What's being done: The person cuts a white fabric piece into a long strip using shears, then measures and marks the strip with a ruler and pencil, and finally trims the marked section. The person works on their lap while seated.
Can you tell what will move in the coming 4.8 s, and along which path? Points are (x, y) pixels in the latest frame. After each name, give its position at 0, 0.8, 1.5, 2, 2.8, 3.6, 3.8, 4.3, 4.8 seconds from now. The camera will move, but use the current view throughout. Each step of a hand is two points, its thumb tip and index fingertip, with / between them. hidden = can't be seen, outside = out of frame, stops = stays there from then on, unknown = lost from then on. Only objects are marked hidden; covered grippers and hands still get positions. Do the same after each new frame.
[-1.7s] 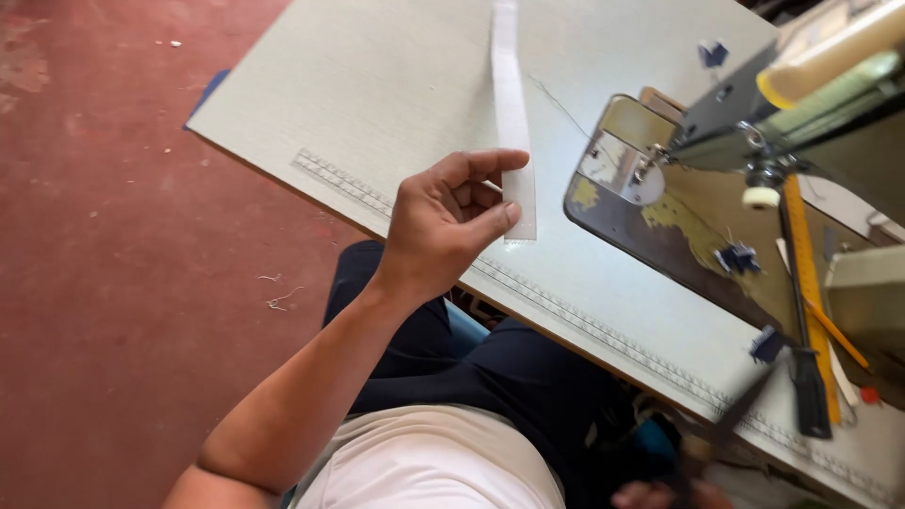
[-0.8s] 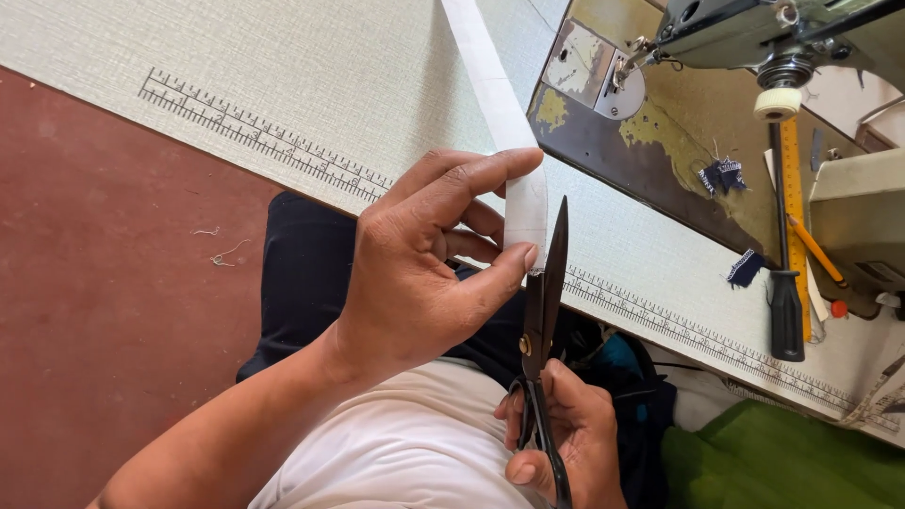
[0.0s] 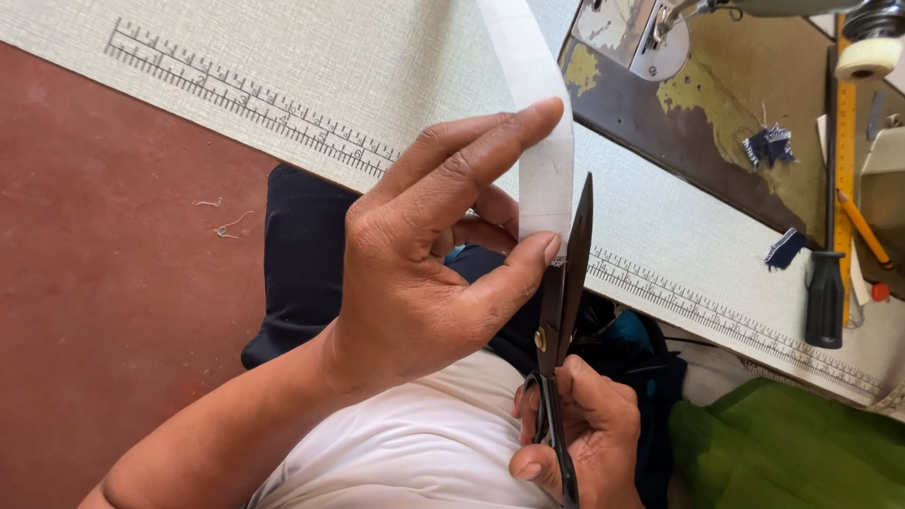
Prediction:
white fabric strip: (529, 64) (529, 63) (529, 61) (513, 75) (492, 75) (496, 76) (486, 68) (495, 74) (506, 83)
black tailor's shears: (549, 341) (548, 346) (552, 354) (548, 357) stops
left hand: (548, 228)/(540, 118) (545, 233)/(540, 115) (545, 239)/(542, 120) (545, 236)/(562, 156) (536, 217)/(538, 130) (531, 216)/(538, 135) (538, 218)/(533, 134) (538, 221)/(529, 134) (547, 242)/(545, 156)
right hand: (527, 468)/(526, 414) (512, 466)/(532, 425) (520, 482)/(532, 424) (519, 484)/(536, 433) (525, 495)/(525, 418) (522, 488)/(539, 446) (518, 483)/(539, 449) (512, 472)/(540, 438) (516, 475)/(543, 438)

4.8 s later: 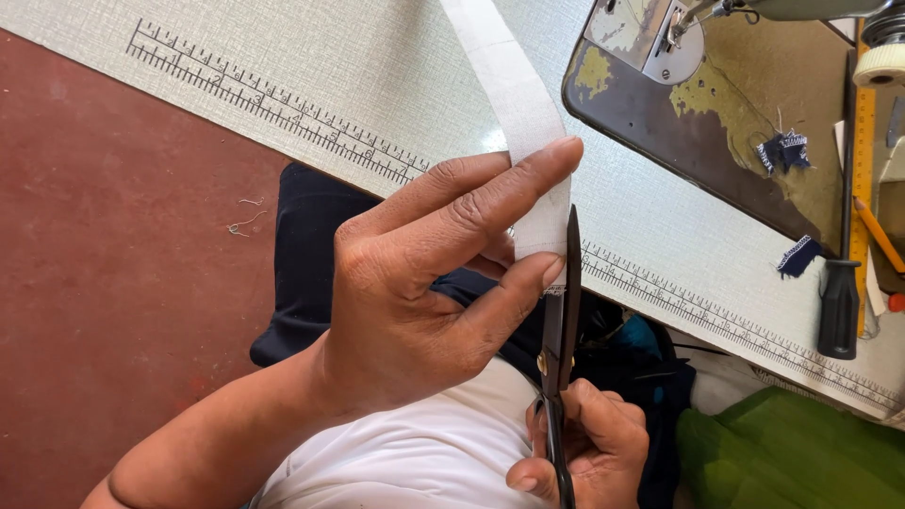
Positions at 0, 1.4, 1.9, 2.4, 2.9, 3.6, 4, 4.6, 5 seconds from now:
white fabric strip: (515, 88) (531, 92) (535, 100) (541, 111) (531, 103) (554, 123) (547, 119) (547, 179) (558, 204)
left hand: (553, 246)/(552, 161) (550, 251)/(563, 169) (549, 256)/(564, 173) (568, 272)/(569, 159) (545, 236)/(550, 123) (560, 259)/(575, 157) (572, 262)/(566, 136) (556, 245)/(557, 130) (564, 266)/(570, 157)
right hand: (517, 478)/(546, 442) (523, 476)/(529, 434) (520, 477)/(538, 446) (521, 478)/(539, 438) (521, 479)/(535, 445) (530, 484)/(541, 436) (517, 474)/(542, 447) (520, 474)/(535, 440) (538, 483)/(530, 435)

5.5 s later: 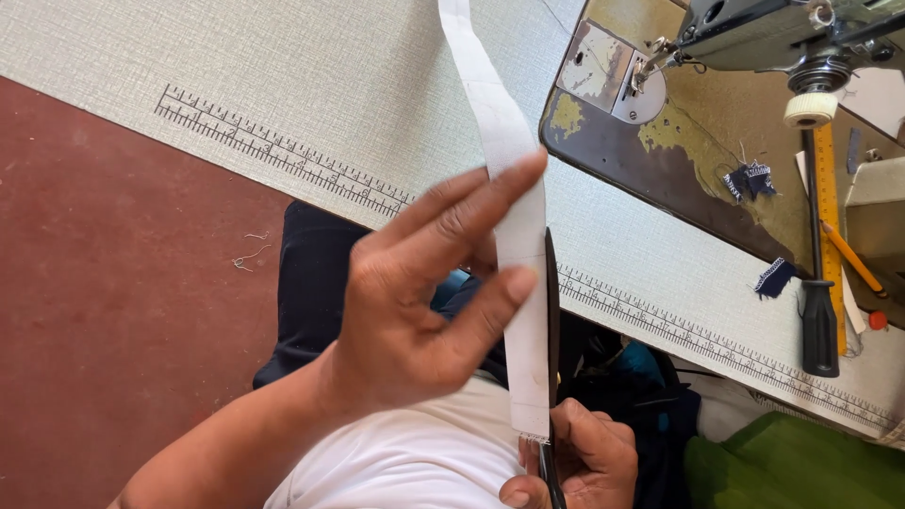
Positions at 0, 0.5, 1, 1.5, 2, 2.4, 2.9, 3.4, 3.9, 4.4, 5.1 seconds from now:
white fabric strip: (520, 233) (522, 247) (532, 261) (520, 224) (532, 254) (535, 259) (528, 262) (534, 276) (534, 282) (543, 305) (538, 334)
left hand: (534, 269)/(523, 166) (528, 272)/(522, 187) (536, 290)/(537, 207) (526, 242)/(513, 142) (536, 272)/(524, 179) (540, 284)/(529, 190) (542, 281)/(530, 169) (543, 286)/(533, 188) (545, 292)/(529, 200) (554, 312)/(540, 211) (544, 290)/(533, 199)
right hand: (510, 494)/(524, 461) (505, 492)/(551, 471) (518, 493)/(525, 457) (503, 492)/(520, 464) (510, 487)/(519, 452) (508, 488)/(520, 452) (497, 484)/(535, 461) (522, 431)/(548, 462) (485, 478)/(546, 473) (482, 473)/(532, 463) (480, 476)/(547, 473)

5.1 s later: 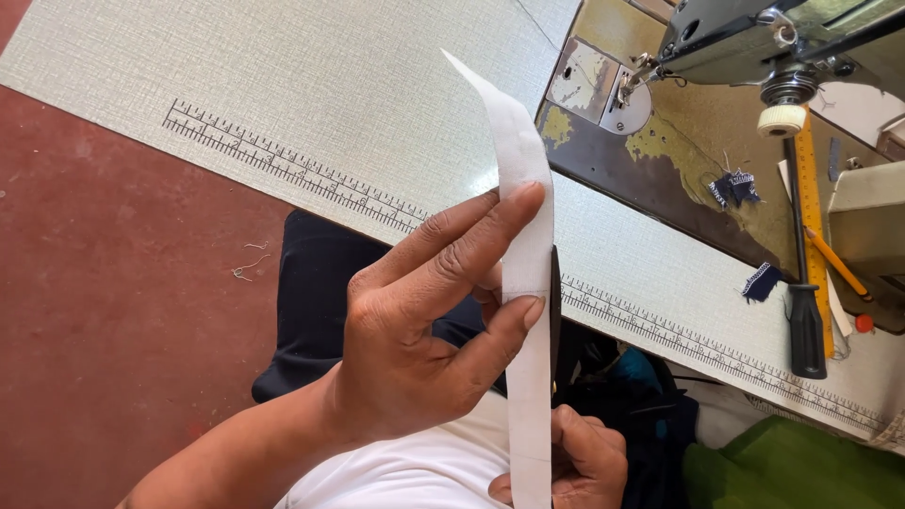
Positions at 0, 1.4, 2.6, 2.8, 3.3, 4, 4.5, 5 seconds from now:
white fabric strip: (527, 332) (531, 333) (519, 310) (522, 282) (521, 280) (517, 278) (524, 276) (528, 275)
left hand: (534, 290)/(521, 204) (529, 287)/(520, 198) (526, 282)/(517, 205) (523, 282)/(513, 205) (527, 286)/(510, 213) (521, 289)/(503, 213) (523, 285)/(522, 232) (527, 294)/(524, 235)
right hand: (477, 478)/(543, 474) (480, 479)/(542, 473) (519, 497)/(519, 436) (513, 499)/(526, 428) (512, 504)/(531, 441) (508, 498)/(524, 458) (513, 496)/(559, 399) (504, 492)/(528, 450)

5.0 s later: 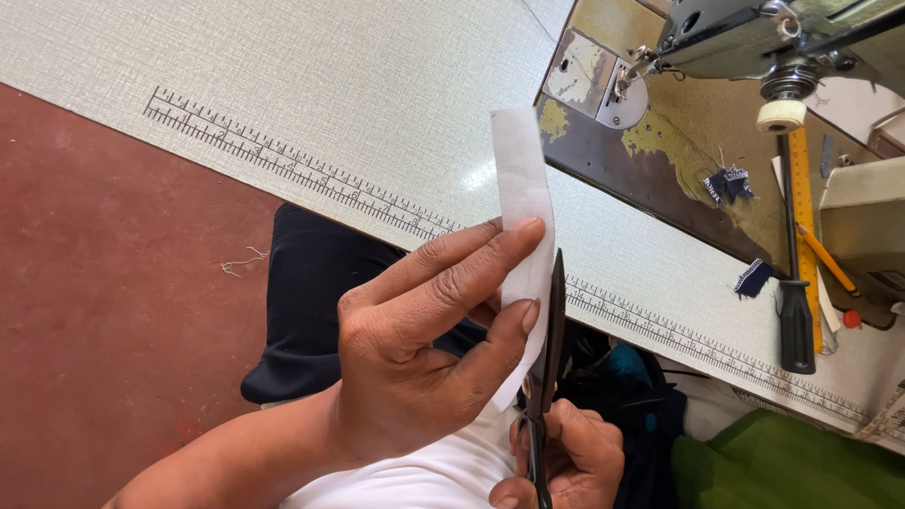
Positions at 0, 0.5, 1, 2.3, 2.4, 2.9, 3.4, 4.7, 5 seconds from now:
white fabric strip: (527, 276) (522, 274) (533, 277) (561, 313) (559, 312) (537, 225) (446, 119) (324, 163) (261, 186)
black tailor's shears: (536, 387) (531, 387) (536, 382) (577, 365) (574, 364) (625, 325) (721, 279) (765, 266) (765, 266)
left hand: (525, 294)/(523, 234) (522, 293)/(518, 232) (532, 306)/(529, 249) (553, 356)/(567, 276) (550, 355)/(564, 273) (538, 280)/(524, 186) (437, 119)/(460, 23) unknown
right hand: (500, 495)/(523, 449) (495, 495)/(522, 468) (500, 483)/(531, 435) (534, 472)/(538, 440) (533, 473)/(537, 438) (560, 412)/(619, 426) (670, 354)/(755, 350) (404, 418)/(482, 283) (429, 303)/(455, 251)

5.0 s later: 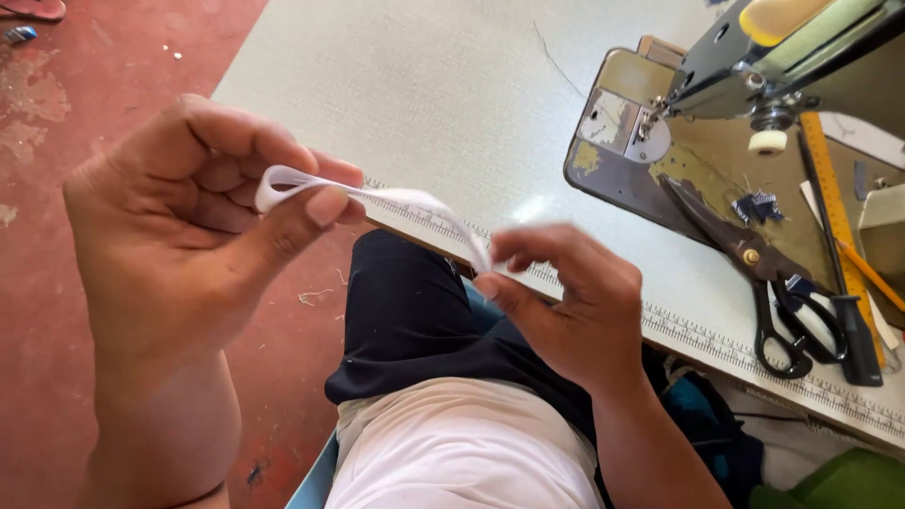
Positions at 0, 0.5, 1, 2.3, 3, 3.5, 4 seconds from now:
white fabric strip: (379, 195) (428, 260) (448, 275) (389, 212) (371, 199) (337, 158) (341, 153)
left hand: (360, 201)/(309, 170) (335, 258)/(329, 199) (339, 267)/(317, 241) (295, 170)/(292, 166) (269, 150)/(277, 151) (288, 142)/(284, 142) (302, 139)/(293, 149)
right hand: (478, 282)/(497, 246) (512, 287)/(520, 260) (548, 302)/(565, 271) (485, 244)/(487, 227) (466, 246)/(460, 241) unknown

